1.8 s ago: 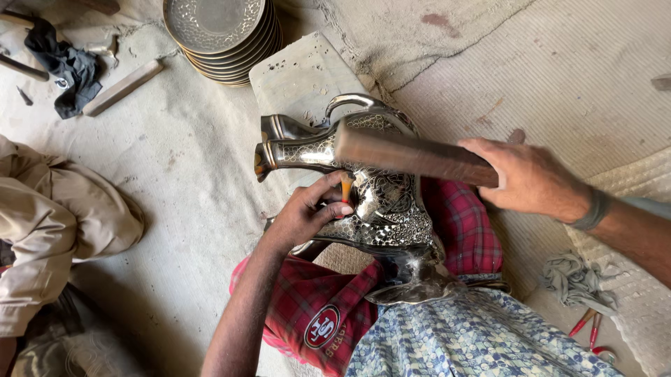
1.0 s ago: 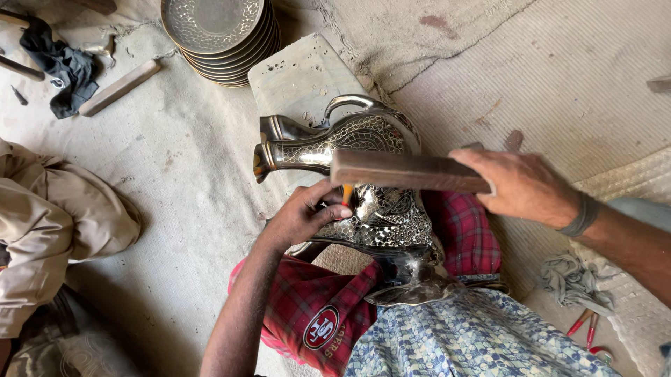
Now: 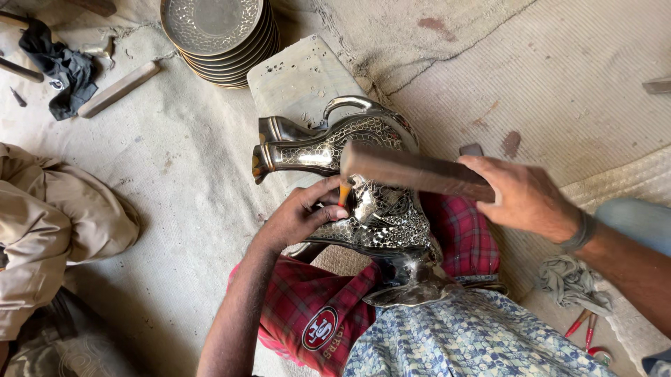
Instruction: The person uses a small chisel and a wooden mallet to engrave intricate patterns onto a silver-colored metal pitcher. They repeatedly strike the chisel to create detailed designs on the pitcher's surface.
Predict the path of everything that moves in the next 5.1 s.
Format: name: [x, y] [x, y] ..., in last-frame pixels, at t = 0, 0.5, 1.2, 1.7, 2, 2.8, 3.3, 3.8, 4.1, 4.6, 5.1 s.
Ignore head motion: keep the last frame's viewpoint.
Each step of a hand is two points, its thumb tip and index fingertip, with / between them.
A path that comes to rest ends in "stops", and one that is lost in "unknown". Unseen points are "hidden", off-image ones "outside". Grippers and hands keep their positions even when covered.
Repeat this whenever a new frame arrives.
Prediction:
wooden mallet stick: [430, 174] [482, 120] [451, 189] [407, 147] [379, 178] [390, 188] [391, 197] [375, 169] [388, 147] [402, 171] [415, 211]
small orange-handled chisel: [344, 196] [345, 194] [340, 223] [346, 224] [345, 223] [349, 224] [350, 225] [352, 227] [355, 225] [355, 226] [334, 224]
left hand: [342, 215]/[347, 175] [346, 214]/[348, 176] [354, 233]/[332, 211] [356, 235]/[340, 213] [357, 235]/[343, 216] [357, 237]/[344, 217] [360, 237]/[353, 226] [358, 239]/[347, 217] [361, 240]/[348, 217] [360, 241]/[350, 218] [357, 244]/[353, 230]
right hand: [475, 205]/[463, 161] [465, 193]/[473, 167] [457, 247]/[457, 205] [436, 212]/[417, 163] [438, 202]/[407, 157] [457, 208]/[422, 165] [447, 200]/[420, 172] [424, 206]/[403, 170] [428, 207]/[409, 162] [447, 211]/[425, 166] [479, 207]/[435, 175]

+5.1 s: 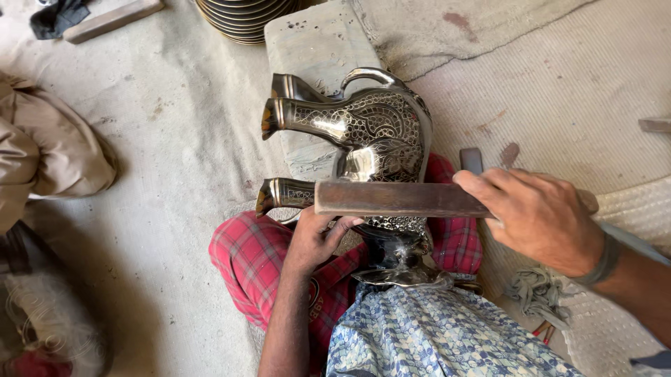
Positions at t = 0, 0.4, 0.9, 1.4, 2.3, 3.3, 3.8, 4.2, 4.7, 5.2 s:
wooden mallet stick: [425, 200] [439, 175] [443, 153] [427, 149] [427, 172] [415, 168] [415, 148] [422, 150] [439, 167] [409, 159]
small orange-handled chisel: [339, 198] [323, 193] [355, 194] [355, 196] [360, 195] [361, 194] [360, 190] [361, 191] [346, 188] [349, 193]
left hand: [358, 224]/[357, 208] [336, 202]/[315, 178] [364, 211]/[354, 181] [363, 212]/[354, 183] [364, 211]/[357, 183] [364, 207]/[358, 178] [363, 207]/[357, 173] [363, 209]/[358, 176] [359, 201]/[342, 168] [361, 203]/[349, 179]
right hand: [487, 209]/[456, 168] [482, 212]/[476, 165] [467, 206]/[464, 153] [473, 191]/[462, 143] [474, 201]/[466, 159] [457, 200]/[447, 153] [457, 191]/[450, 144] [467, 191]/[465, 148] [465, 227]/[461, 165] [473, 157]/[432, 125]

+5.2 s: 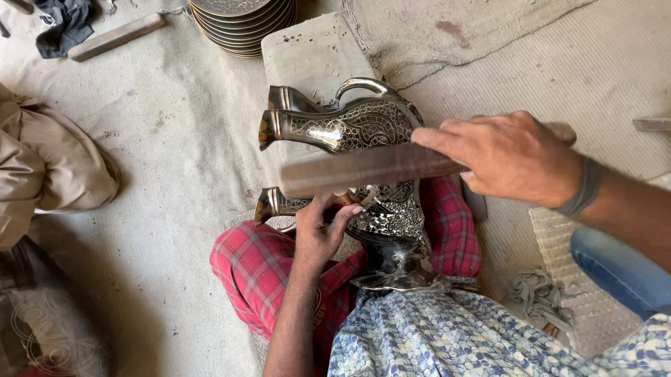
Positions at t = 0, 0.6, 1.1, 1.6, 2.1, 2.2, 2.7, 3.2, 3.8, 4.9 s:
wooden mallet stick: [404, 162] [402, 159] [405, 144] [403, 171] [393, 158] [389, 163] [392, 158] [402, 164] [400, 128] [449, 88]
left hand: [358, 207]/[345, 183] [358, 208]/[342, 180] [355, 209]/[345, 184] [357, 208]/[351, 190] [358, 208]/[348, 177] [359, 206]/[350, 185] [358, 205]/[346, 172] [359, 204]/[351, 181] [353, 202]/[342, 169] [356, 200]/[340, 170]
right hand: [467, 159]/[424, 128] [462, 175]/[431, 133] [461, 190]/[445, 139] [452, 181]/[436, 148] [451, 177]/[431, 148] [446, 180]/[424, 142] [449, 179]/[427, 139] [454, 169]/[427, 141] [445, 178]/[430, 125] [443, 169]/[437, 123]

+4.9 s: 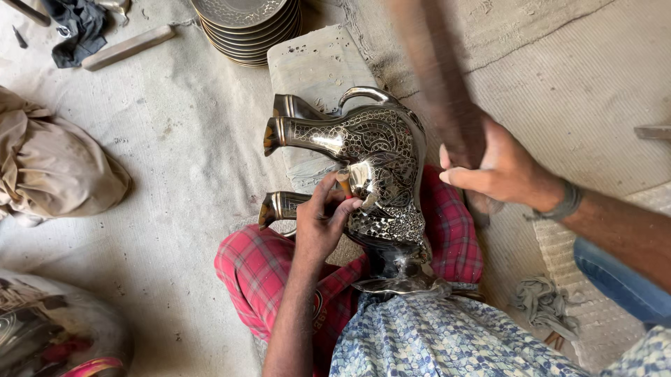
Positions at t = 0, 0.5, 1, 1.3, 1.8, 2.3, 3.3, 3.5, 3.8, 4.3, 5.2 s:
wooden mallet stick: [449, 94] [408, 125] [408, 155] [413, 163] [391, 130] [403, 117] [443, 197] [436, 174] [371, 116] [370, 139] [357, 143]
small orange-handled chisel: [345, 188] [345, 187] [345, 189] [347, 192] [345, 187] [345, 189] [306, 202] [318, 185] stops
left hand: [358, 203]/[342, 174] [356, 203]/[338, 170] [355, 204]/[341, 173] [356, 204]/[344, 180] [354, 203]/[341, 169] [353, 205]/[341, 173] [322, 210]/[291, 190] [334, 194]/[300, 173] [337, 192]/[304, 172] stops
right hand: [443, 173]/[437, 128] [459, 177]/[443, 129] [466, 179]/[439, 139] [467, 169]/[431, 132] [445, 175]/[424, 127] [441, 178]/[430, 140] [443, 265]/[450, 212] [454, 225]/[460, 167] [418, 164]/[397, 104] [411, 129]/[367, 114] [434, 146]/[388, 107]

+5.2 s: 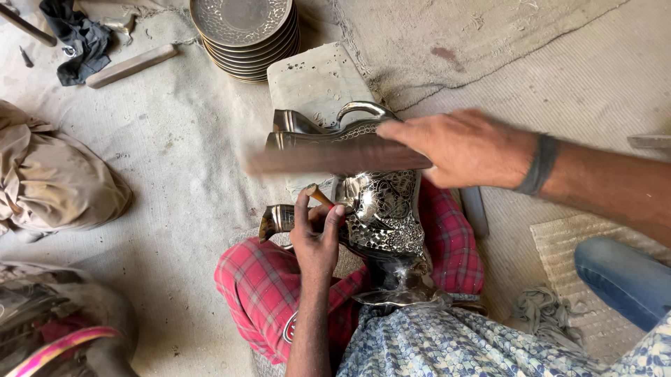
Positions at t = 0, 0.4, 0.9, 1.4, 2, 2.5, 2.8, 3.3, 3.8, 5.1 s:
wooden mallet stick: [356, 158] [365, 154] [397, 166] [441, 224] [385, 200] [382, 206] [417, 200] [378, 191] [436, 215] [455, 189]
small orange-handled chisel: [323, 198] [324, 199] [316, 209] [336, 225] [334, 227] [335, 225] [336, 224] [337, 222] [254, 256] [346, 199]
left hand: [339, 209]/[308, 188] [339, 210]/[312, 188] [330, 215]/[305, 195] [354, 230]/[327, 214] [354, 227]/[335, 219] [355, 229]/[339, 222] [354, 229]/[341, 220] [355, 226]/[335, 218] [276, 252]/[240, 244] [357, 208]/[343, 182]
right hand: [432, 160]/[385, 123] [437, 157]/[384, 119] [464, 177]/[427, 138] [451, 273]/[466, 224] [465, 192]/[427, 164] [465, 200]/[422, 168] [464, 192]/[418, 167] [431, 196]/[404, 155] [445, 260]/[455, 222] [472, 209]/[464, 165]

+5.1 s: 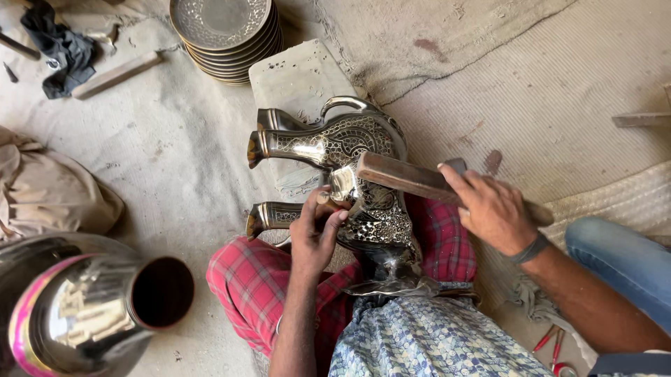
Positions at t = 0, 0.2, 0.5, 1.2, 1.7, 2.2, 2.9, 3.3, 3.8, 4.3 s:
wooden mallet stick: [440, 186] [418, 153] [399, 147] [424, 178] [451, 166] [332, 129] [412, 128] [370, 93] [398, 158] [456, 138]
small orange-handled chisel: [332, 204] [341, 203] [341, 203] [326, 202] [315, 201] [312, 193] [311, 204] [319, 209] [318, 218] [314, 193]
left hand: [344, 212]/[328, 188] [351, 214]/[336, 188] [352, 214]/[337, 190] [352, 216]/[342, 194] [329, 205]/[298, 190] [328, 202]/[299, 186] [328, 206]/[304, 191] [334, 212]/[305, 198] [335, 210]/[317, 199] [328, 200]/[303, 178]
right hand: [459, 206]/[447, 163] [448, 179]/[440, 137] [440, 167]/[418, 129] [464, 181]/[437, 151] [479, 172]/[447, 138] [414, 118]/[365, 108] [444, 141]/[401, 101] [420, 153]/[387, 102] [425, 150]/[376, 131] [480, 149]/[444, 112]

